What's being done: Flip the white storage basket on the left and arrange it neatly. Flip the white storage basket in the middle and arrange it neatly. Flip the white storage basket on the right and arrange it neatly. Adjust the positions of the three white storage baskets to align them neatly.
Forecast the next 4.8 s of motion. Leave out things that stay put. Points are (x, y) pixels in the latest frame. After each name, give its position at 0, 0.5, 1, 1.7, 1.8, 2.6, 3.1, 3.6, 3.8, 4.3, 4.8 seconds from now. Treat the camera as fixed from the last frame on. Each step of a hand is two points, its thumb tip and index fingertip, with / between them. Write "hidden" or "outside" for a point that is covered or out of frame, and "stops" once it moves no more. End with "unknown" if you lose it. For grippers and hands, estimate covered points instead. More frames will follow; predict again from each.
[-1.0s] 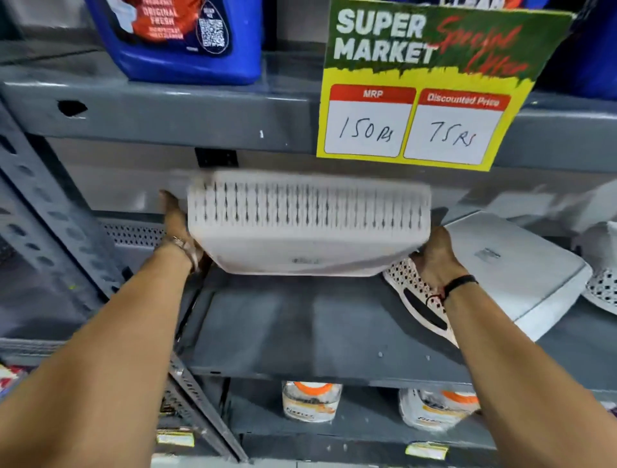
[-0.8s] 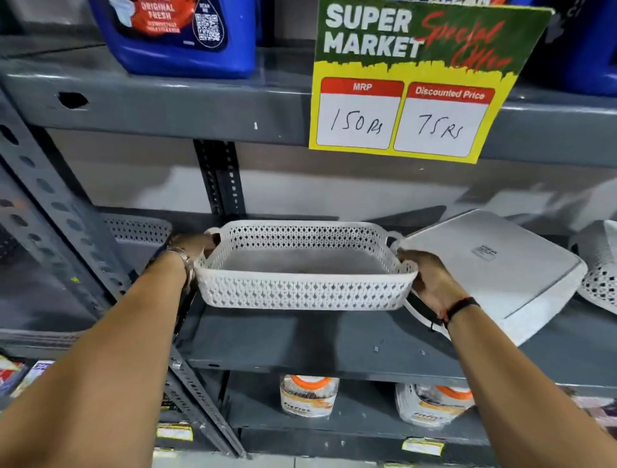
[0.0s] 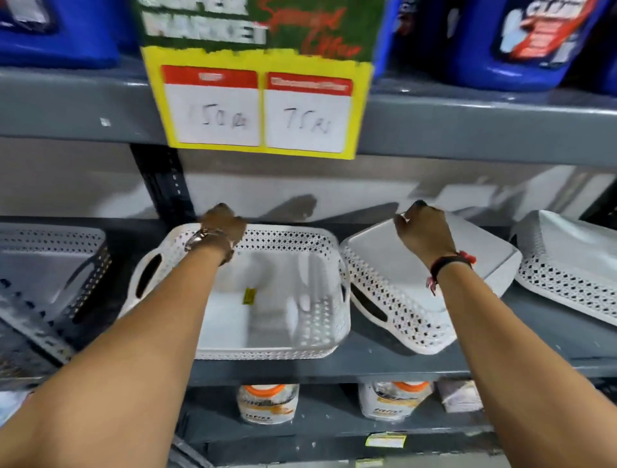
white perforated storage basket: (246, 292) (275, 289) stops
white perforated storage basket: (429, 278) (434, 274) (458, 215) (436, 296) (433, 295) (398, 297) (398, 297) (398, 297) (398, 297) (394, 295) (414, 296)
white perforated storage basket: (574, 262) (574, 262) (574, 262) (574, 262) (574, 262) (569, 285) (576, 261) (599, 294) (597, 303) (616, 297) (616, 297)
left hand: (235, 220)/(231, 222) (389, 262)/(356, 276) (358, 182)/(369, 194) (360, 265)/(352, 268) (362, 261)/(351, 265) (562, 218)/(528, 220) (533, 207)/(530, 226) (554, 272)/(539, 280) (546, 279)/(530, 281) (501, 235)/(483, 226) (354, 271)/(331, 257)
right hand: (400, 212)/(411, 213) (494, 229)/(486, 228) (578, 196)/(529, 197) (531, 293)/(516, 279) (529, 292)/(517, 274) outside outside outside outside (607, 263)/(601, 253) (534, 280)/(529, 253)

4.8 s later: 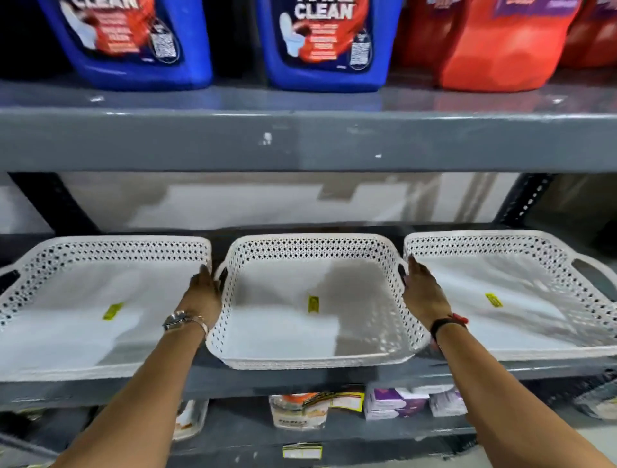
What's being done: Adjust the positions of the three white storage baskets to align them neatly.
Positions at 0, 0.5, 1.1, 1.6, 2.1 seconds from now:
white perforated storage basket: (101, 305) (113, 306) (123, 292) (127, 295) (116, 307)
white perforated storage basket: (316, 301) (314, 303) (313, 283) (315, 291) (315, 303)
white perforated storage basket: (511, 294) (507, 293) (490, 270) (499, 280) (510, 292)
left hand: (217, 280)/(200, 266) (215, 285)/(209, 257) (219, 268)/(218, 242) (215, 280)/(217, 248) (213, 291)/(212, 259)
right hand: (409, 281)/(411, 253) (413, 283)/(406, 252) (407, 263)/(396, 238) (411, 274)/(400, 244) (417, 285)/(404, 255)

